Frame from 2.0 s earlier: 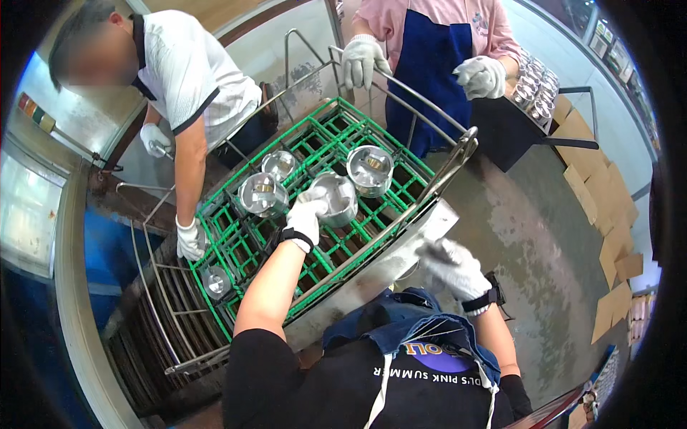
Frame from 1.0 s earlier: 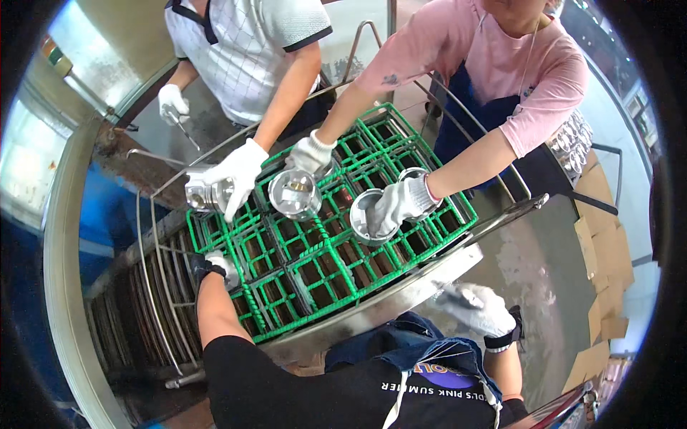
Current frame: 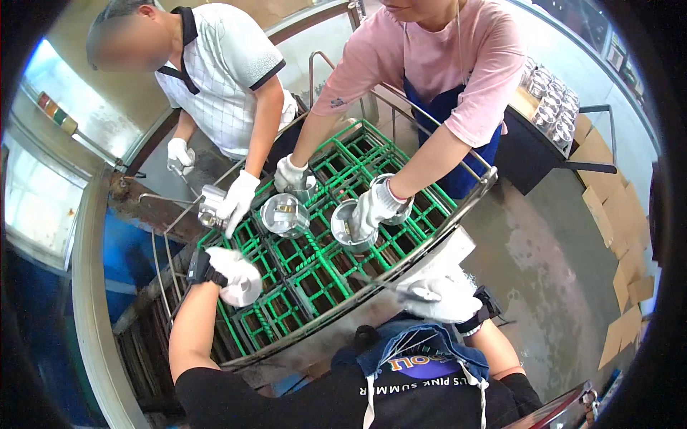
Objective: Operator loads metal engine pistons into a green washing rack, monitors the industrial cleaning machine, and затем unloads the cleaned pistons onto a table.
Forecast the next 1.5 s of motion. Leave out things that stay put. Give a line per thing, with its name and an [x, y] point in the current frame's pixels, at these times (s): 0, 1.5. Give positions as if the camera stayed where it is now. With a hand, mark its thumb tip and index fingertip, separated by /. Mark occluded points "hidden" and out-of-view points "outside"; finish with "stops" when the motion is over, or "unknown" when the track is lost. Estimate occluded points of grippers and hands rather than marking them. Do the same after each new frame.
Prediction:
silver piston: [243, 286] [294, 253]
thin metal hand tool: [411, 291] [428, 299]
left hand: [239, 276]/[233, 268] [238, 245]/[262, 229]
right hand: [409, 304]/[404, 293] [428, 311]/[419, 299]

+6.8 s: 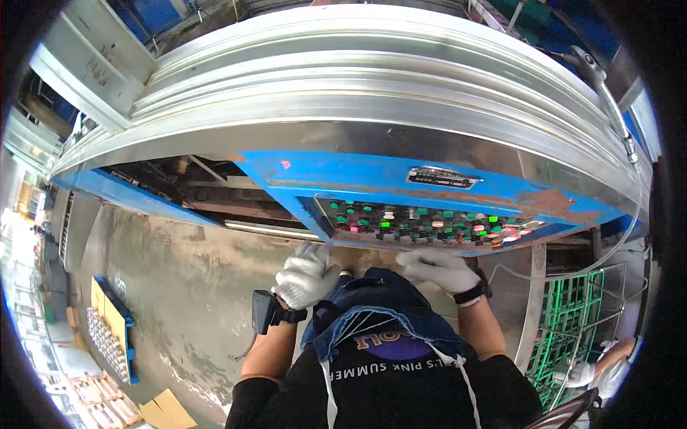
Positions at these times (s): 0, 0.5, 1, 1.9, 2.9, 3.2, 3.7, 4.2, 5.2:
left hand: [337, 268]/[330, 244] [363, 227]/[355, 229] [344, 199]/[340, 199] [356, 205]/[347, 206] [349, 204]/[337, 209] [351, 206]/[341, 211] [350, 189]/[341, 202] [331, 201]/[336, 186] [344, 201]/[341, 195]
right hand: [414, 264]/[404, 258] [429, 221]/[418, 223] [416, 218]/[397, 223] [387, 229]/[370, 222] [389, 229]/[370, 221] [389, 231]/[371, 221] [391, 229]/[376, 221] [380, 237]/[370, 224] [375, 240]/[368, 222]

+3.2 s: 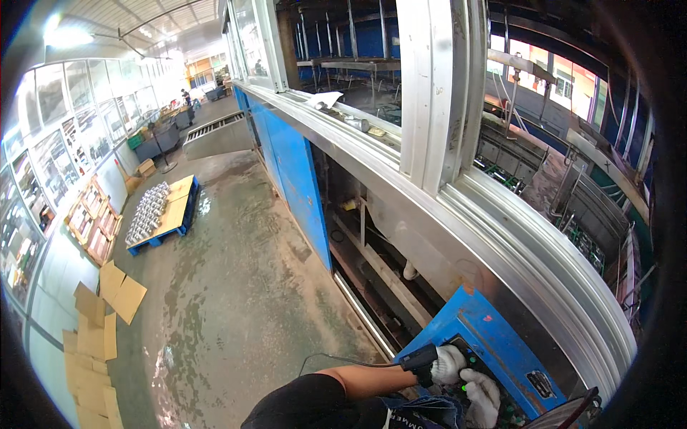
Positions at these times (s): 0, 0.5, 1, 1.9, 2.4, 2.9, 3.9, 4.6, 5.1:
left hand: [446, 353]/[437, 351] [466, 344]/[453, 347] [453, 342]/[468, 336] [462, 349]/[468, 345] [448, 370]/[453, 375] [450, 371]/[449, 369] [461, 363]/[452, 363] [464, 361]/[462, 362] [467, 361]/[462, 363]
right hand: [473, 389]/[470, 375] [481, 388]/[475, 377] [465, 388]/[466, 377] [460, 388]/[467, 374] [458, 381]/[463, 370] [459, 364]/[461, 361] [450, 368]/[463, 363] [501, 428]/[499, 417] unknown

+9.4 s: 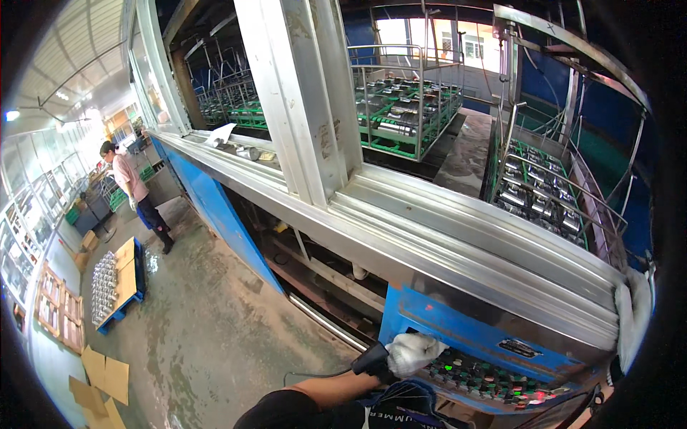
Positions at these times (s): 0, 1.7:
left hand: [437, 345]/[432, 352] [418, 336]/[424, 330]

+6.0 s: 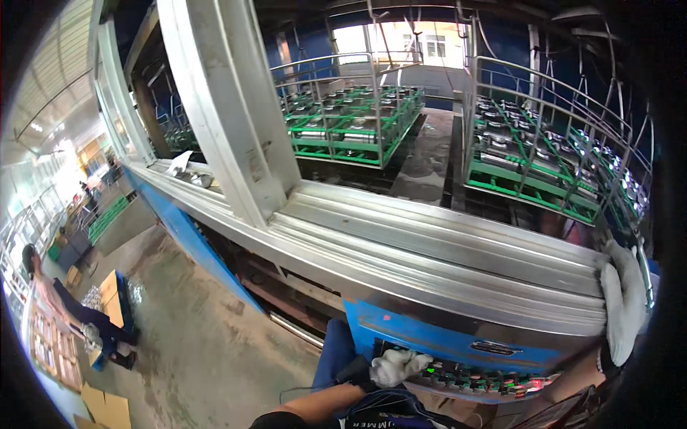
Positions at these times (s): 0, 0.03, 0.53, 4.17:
left hand: [420, 358]/[427, 361] [419, 358]/[427, 362] [424, 346]/[422, 344] [424, 353]/[419, 358]
right hand: [613, 271]/[617, 249] [615, 270]/[618, 248] [628, 242]/[630, 218] [645, 234]/[643, 210]

